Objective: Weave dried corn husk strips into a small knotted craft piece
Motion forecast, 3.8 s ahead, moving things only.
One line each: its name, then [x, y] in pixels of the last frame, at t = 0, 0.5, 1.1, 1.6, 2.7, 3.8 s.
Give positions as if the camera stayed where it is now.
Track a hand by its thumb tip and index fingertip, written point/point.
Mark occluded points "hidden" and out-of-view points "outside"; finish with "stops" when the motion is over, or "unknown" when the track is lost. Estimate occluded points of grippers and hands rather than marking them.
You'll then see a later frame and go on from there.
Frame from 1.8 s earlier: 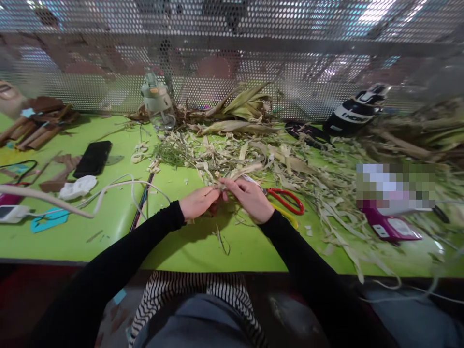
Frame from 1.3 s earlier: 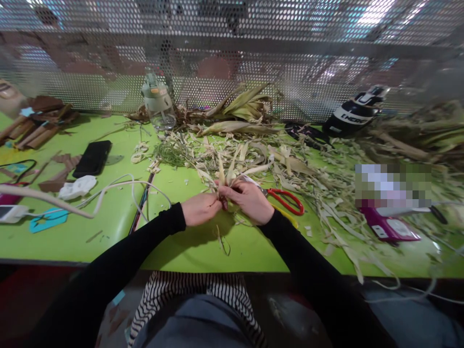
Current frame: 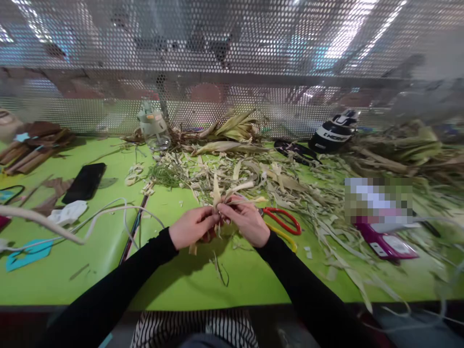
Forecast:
knotted corn husk craft piece: [218, 207] [231, 198] [230, 198] [223, 202] [219, 204] [218, 207]
left hand: [222, 216]/[219, 224] [228, 224]/[232, 230] [231, 225]/[231, 235] [220, 210]/[221, 217] [222, 214]/[223, 216] [221, 216]/[221, 220]
right hand: [219, 205]/[220, 213] [236, 192]/[235, 197] [231, 195]/[231, 199] [222, 202]/[224, 204] [219, 210]/[220, 213] [219, 206]/[218, 211]

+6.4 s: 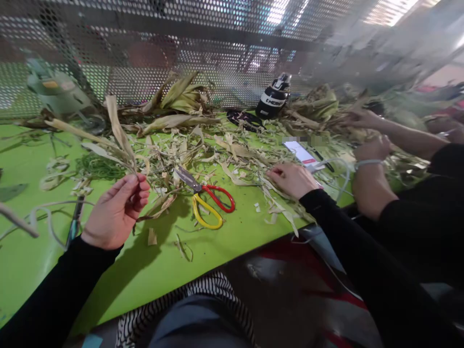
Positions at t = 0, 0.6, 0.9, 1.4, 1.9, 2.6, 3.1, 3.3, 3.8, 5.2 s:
knotted corn husk craft piece: [132, 163] [138, 166] [143, 149] [146, 142] [183, 141] [207, 195] [180, 176] [178, 172] [178, 184] [172, 178]
thin corn husk strand: [267, 176] [246, 143] [195, 135] [223, 125] [195, 152] [200, 181] [174, 179] [173, 179] hidden hidden
left hand: [137, 179]/[141, 178] [143, 179]/[147, 180] [151, 160]/[153, 167] [151, 151]/[151, 156] [184, 151]/[183, 157] [197, 196]/[199, 205] [172, 165]/[170, 167] [169, 167]/[172, 167] [177, 200]/[182, 199] [176, 186]/[175, 186]
right hand: [269, 171]/[269, 176] [243, 139]/[246, 141] [192, 132]/[197, 133] [223, 117]/[228, 123] [197, 156]/[197, 156] [200, 173]/[206, 176] [179, 183]/[184, 181] [178, 189]/[179, 187] [186, 187]/[185, 191] [180, 179]/[177, 179]

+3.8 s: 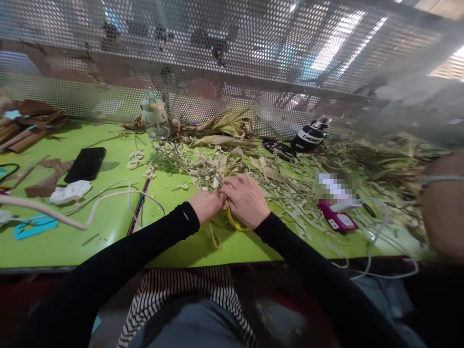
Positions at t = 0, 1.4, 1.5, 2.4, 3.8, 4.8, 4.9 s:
left hand: [217, 199]/[220, 200] [222, 188]/[219, 188] [221, 187]/[221, 187] [223, 192]/[219, 187] [222, 186]/[213, 186] [221, 189]/[215, 192] [222, 190]/[216, 192]
right hand: [227, 191]/[225, 194] [225, 183]/[222, 183] [225, 183]/[222, 183] [225, 186]/[224, 188] [223, 191]/[223, 193] [223, 189]/[220, 186] [223, 189]/[221, 190]

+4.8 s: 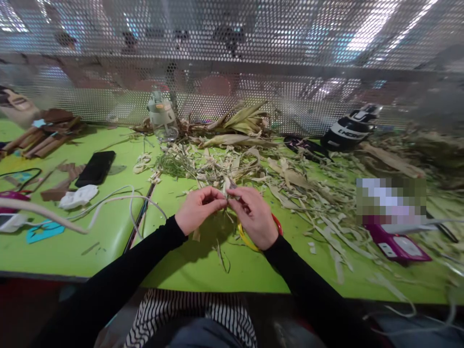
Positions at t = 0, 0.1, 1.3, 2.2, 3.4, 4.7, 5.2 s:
knotted corn husk craft piece: [226, 193] [227, 195] [226, 195] [226, 204] [225, 205] stops
left hand: [229, 200]/[223, 202] [230, 201]/[223, 202] [221, 204]/[229, 198] [229, 200]/[221, 203] [226, 200]/[219, 204] [231, 214]/[220, 209] [228, 212]/[220, 209]
right hand: [231, 200]/[228, 195] [231, 200]/[229, 201] [227, 206]/[226, 206] [234, 201]/[239, 213] [238, 209]/[233, 215] [229, 210]/[228, 211] [230, 210]/[225, 208]

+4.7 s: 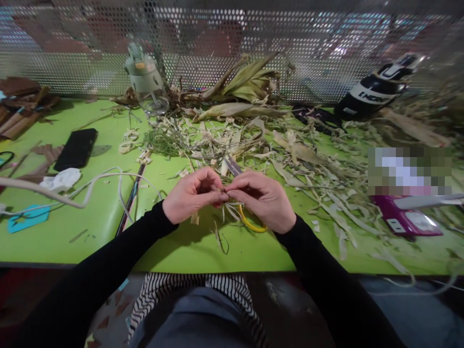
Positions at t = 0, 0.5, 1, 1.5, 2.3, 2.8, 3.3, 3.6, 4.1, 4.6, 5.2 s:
knotted corn husk craft piece: [224, 191] [225, 190] [223, 188] [224, 189] [220, 181] [223, 180] [221, 175] [226, 173] [221, 177] [226, 173] [224, 173]
left hand: [231, 196]/[219, 190] [228, 194]/[218, 190] [226, 189]/[213, 186] [218, 192]/[225, 188] [212, 181]/[218, 174] [223, 174]/[221, 196] [224, 182]/[221, 182] [229, 185]/[223, 182] [225, 177]/[219, 181] [231, 181]/[224, 182] [221, 174]/[215, 173]
right hand: [229, 191]/[228, 192] [229, 191]/[225, 189] [228, 193]/[227, 194] [224, 186]/[220, 188] [232, 185]/[232, 190] [232, 191]/[232, 194] [228, 172]/[230, 172] [233, 168]/[235, 169] [225, 185]/[225, 185] [228, 178]/[239, 153] [254, 169]/[271, 136]

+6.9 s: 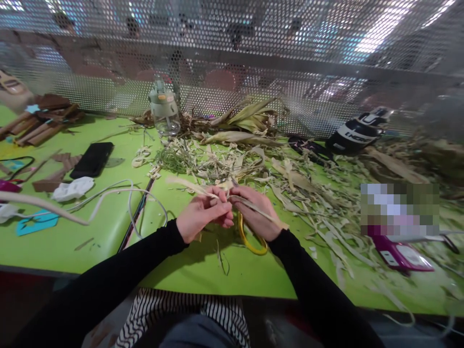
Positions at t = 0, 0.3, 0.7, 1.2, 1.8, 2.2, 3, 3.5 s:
knotted corn husk craft piece: [228, 196] [224, 188] [222, 187] [225, 196] stops
left hand: [231, 201]/[223, 200] [221, 190]/[214, 190] [218, 186]/[211, 187] [230, 199]/[223, 199] [228, 197]/[221, 197] [224, 197]/[220, 194] [227, 200]/[220, 197] [228, 200]/[224, 193]
right hand: [231, 196]/[227, 198] [233, 198]/[231, 185] [245, 194]/[241, 186] [229, 200]/[226, 200] [233, 198]/[229, 199] [224, 205]/[227, 200] [232, 202]/[229, 195] [230, 202]/[231, 203]

